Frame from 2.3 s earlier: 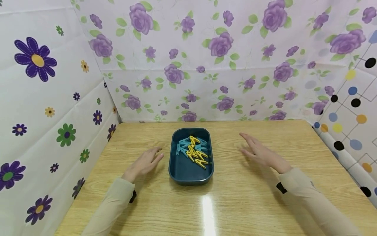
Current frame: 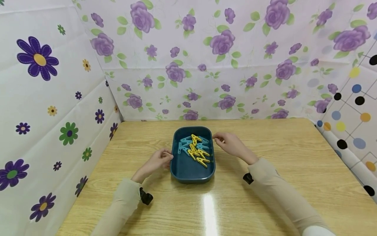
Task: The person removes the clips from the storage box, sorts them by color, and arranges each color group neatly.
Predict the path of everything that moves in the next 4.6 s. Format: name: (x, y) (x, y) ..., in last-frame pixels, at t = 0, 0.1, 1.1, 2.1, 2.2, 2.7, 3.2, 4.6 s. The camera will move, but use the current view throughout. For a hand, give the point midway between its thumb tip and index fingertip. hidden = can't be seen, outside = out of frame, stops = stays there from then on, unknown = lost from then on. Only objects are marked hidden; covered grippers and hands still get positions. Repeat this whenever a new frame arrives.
right hand: (210, 138) (209, 137) (200, 135) (196, 137) stops

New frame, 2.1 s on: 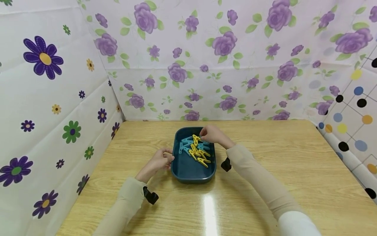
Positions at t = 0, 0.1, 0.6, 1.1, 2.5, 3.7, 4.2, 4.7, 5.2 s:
yellow clothespin: (196, 138) (196, 138) (196, 138) (195, 139) (194, 134) (210, 129) (220, 128) (227, 132) (231, 135)
right hand: (197, 137) (196, 136) (194, 134) (196, 137) (195, 136) (207, 130) (217, 131) (224, 135) (227, 138)

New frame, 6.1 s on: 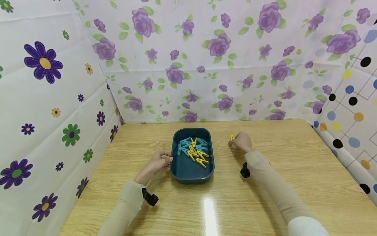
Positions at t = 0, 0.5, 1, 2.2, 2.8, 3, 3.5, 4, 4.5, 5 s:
right hand: (230, 143) (229, 139) (227, 132) (211, 129) (200, 134) (196, 136) (191, 142) (192, 145) (189, 148) (188, 152)

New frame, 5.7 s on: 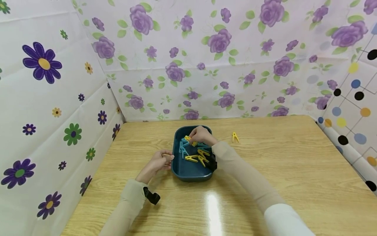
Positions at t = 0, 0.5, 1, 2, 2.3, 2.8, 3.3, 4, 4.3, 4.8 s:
yellow clothespin: (190, 140) (193, 133) (197, 132) (208, 129) (212, 130) (221, 129) (231, 129) (242, 133) stops
right hand: (187, 141) (191, 133) (195, 131) (207, 129) (211, 131) (219, 131) (229, 131) (239, 135) (240, 137) (242, 136)

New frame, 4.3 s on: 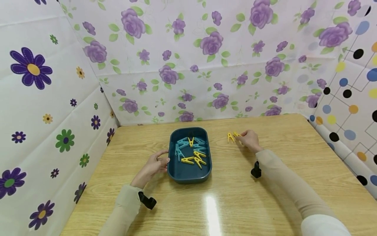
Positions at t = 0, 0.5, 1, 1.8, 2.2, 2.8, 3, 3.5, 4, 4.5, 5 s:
right hand: (235, 137) (237, 136) (237, 137) (228, 129) (219, 126) (202, 127) (198, 127) (192, 128) (188, 131) (186, 136) (189, 142)

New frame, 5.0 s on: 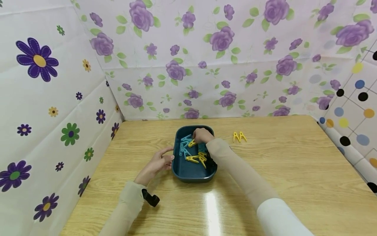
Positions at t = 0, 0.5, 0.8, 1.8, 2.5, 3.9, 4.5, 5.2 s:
yellow clothespin: (192, 143) (194, 145) (192, 145) (194, 142) (206, 137) (233, 141) (240, 141) (253, 137)
right hand: (194, 141) (196, 143) (196, 143) (196, 143) (206, 139) (231, 143) (238, 144) (250, 138)

